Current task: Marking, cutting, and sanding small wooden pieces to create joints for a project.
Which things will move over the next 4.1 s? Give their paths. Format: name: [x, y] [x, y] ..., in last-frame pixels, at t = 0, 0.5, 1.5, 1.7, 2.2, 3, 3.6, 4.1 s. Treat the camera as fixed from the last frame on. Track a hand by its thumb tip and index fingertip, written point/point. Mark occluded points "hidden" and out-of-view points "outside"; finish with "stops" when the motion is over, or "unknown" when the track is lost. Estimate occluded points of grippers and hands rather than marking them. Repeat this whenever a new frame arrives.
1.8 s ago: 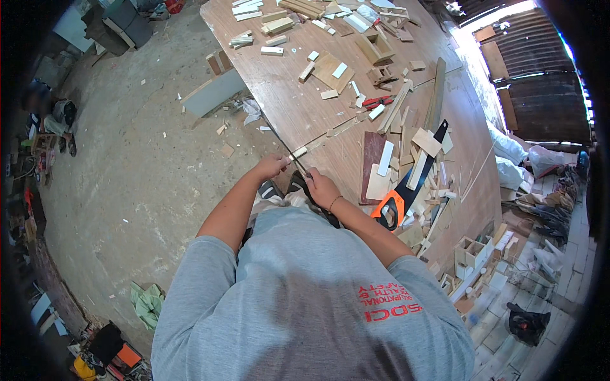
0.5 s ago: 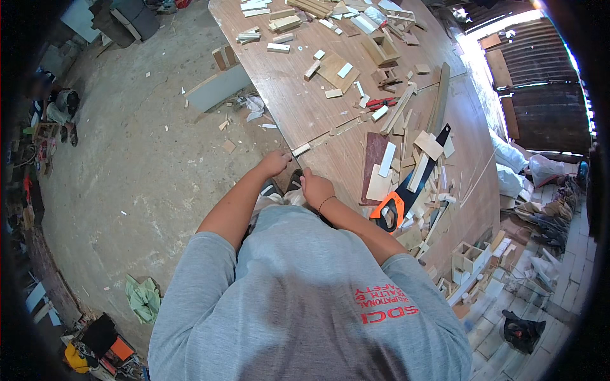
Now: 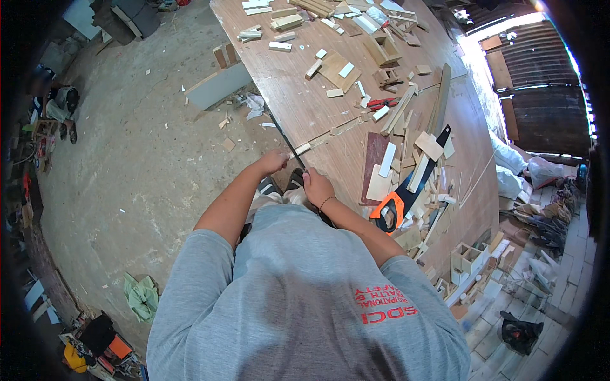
thin black-handled hacksaw: [286, 140] [291, 153] [282, 141] [283, 144] [282, 142] [293, 159] [304, 160] [295, 147]
right hand: [305, 174]/[310, 176] [302, 180]/[307, 177] [294, 172]/[301, 172] [294, 172]/[300, 172] [294, 170]/[300, 171] [303, 184]/[309, 184] [316, 201]/[320, 201] [312, 185]/[314, 175]

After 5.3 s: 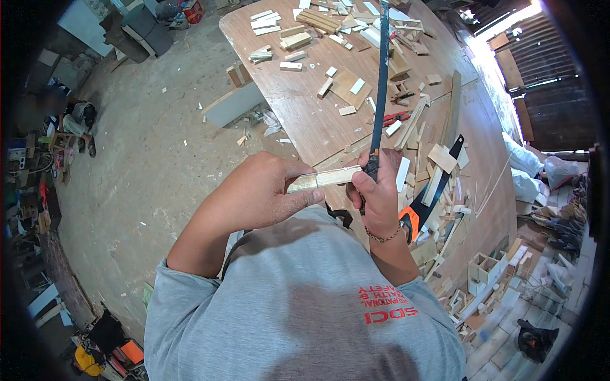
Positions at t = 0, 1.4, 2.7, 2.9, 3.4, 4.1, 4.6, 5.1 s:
small pale wooden strip: [324, 178] [316, 171] stops
thin black-handled hacksaw: [382, 90] [305, 162] [302, 166] [304, 165] [306, 167] [303, 167] [312, 183] [306, 169]
left hand: [315, 196]/[313, 185] [310, 174]/[308, 183] [309, 175]/[304, 181] [310, 174]/[305, 184] [307, 173]/[305, 181] stops
right hand: [354, 170]/[360, 164] [326, 192]/[323, 175] [320, 199]/[317, 178] [321, 200]/[318, 178] [320, 201]/[315, 179] [319, 205]/[315, 184] [327, 215]/[322, 195] [319, 201]/[316, 180]

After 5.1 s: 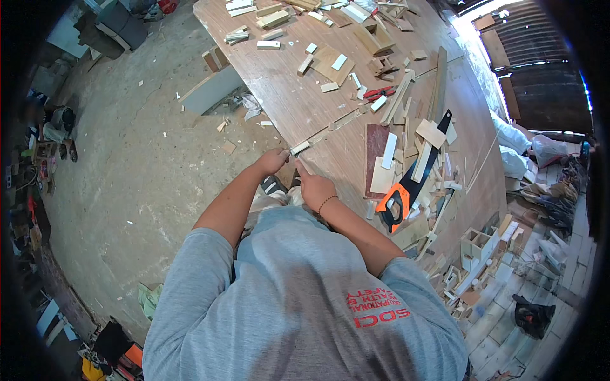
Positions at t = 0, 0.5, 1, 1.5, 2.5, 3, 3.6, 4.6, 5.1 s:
thin black-handled hacksaw: [288, 150] [287, 146] [286, 147] [286, 149] [296, 163] [294, 157] [295, 159] [293, 156] [287, 147]
left hand: [288, 151]/[286, 161] [288, 151]/[287, 160] [288, 152]/[287, 161] [286, 152]/[285, 161] [290, 152]/[289, 161] [290, 152]/[289, 160] [294, 166]/[287, 160] [290, 163]/[283, 162] [288, 164]/[285, 163]
right hand: [304, 182]/[299, 161] [303, 180]/[300, 159] [304, 178]/[298, 160] [304, 182]/[298, 163] [313, 194]/[306, 175] [309, 189]/[305, 167] [315, 193]/[310, 171] [309, 188]/[304, 168] [302, 178]/[298, 158]

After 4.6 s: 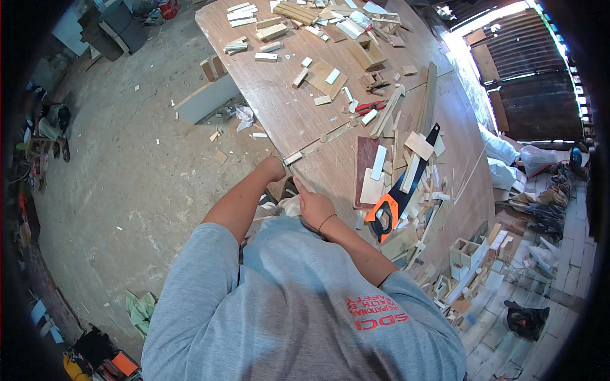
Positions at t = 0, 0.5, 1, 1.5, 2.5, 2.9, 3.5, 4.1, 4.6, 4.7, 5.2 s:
thin black-handled hacksaw: [286, 166] [281, 158] [278, 153] [281, 155] [281, 156] [285, 171] [284, 163] [279, 150] [281, 152] [281, 164] [286, 168]
right hand: [301, 198]/[297, 178] [295, 188]/[291, 169] [293, 182]/[287, 164] [296, 186]/[289, 167] [296, 187]/[289, 169] [301, 202]/[294, 184] [300, 191]/[293, 173] [294, 175]/[288, 160] [292, 176]/[288, 160] [295, 187]/[290, 171] [298, 196]/[298, 184]

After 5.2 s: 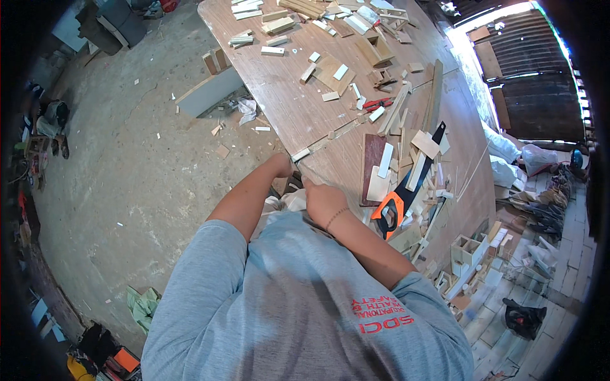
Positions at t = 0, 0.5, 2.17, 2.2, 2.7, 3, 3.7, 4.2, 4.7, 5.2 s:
small pale wooden strip: [299, 155] [297, 155] [287, 138] [286, 135] [273, 101] [266, 89] [303, 138] [320, 161] [295, 155] [294, 155]
thin black-handled hacksaw: [295, 165] [290, 162] [324, 184] [327, 185] [345, 105] [344, 93] [354, 77] [342, 76] [334, 120] [299, 158]
left hand: [289, 171]/[285, 169] [287, 173]/[282, 170] [286, 163]/[278, 160] [286, 160]/[278, 156] [276, 128]/[275, 121] [262, 107]/[260, 100] [294, 166]/[295, 150] [318, 175]/[311, 168] [295, 165]/[288, 159] [286, 170]/[278, 167]
right hand: [308, 194]/[307, 181] [307, 190]/[300, 172] [355, 222]/[354, 209] [357, 221]/[356, 208] [337, 155]/[338, 164] [331, 145]/[331, 155] [340, 145]/[334, 136] [329, 163]/[334, 148] [336, 166]/[336, 158] [323, 187]/[322, 184]

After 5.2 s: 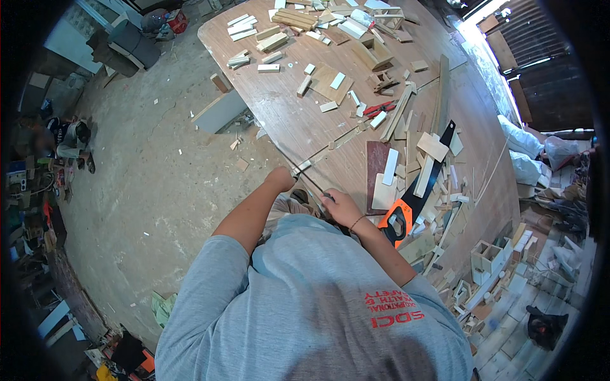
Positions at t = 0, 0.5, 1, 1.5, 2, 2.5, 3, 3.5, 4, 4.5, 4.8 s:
right hand: [324, 198]/[325, 195] [310, 198]/[316, 195] [315, 199]/[318, 197] [310, 193]/[313, 189] [312, 197]/[314, 194] [304, 183]/[306, 179] [305, 184]/[307, 181] [309, 191]/[311, 188] [311, 192]/[313, 190] [308, 191]/[310, 188] [306, 186]/[308, 184]

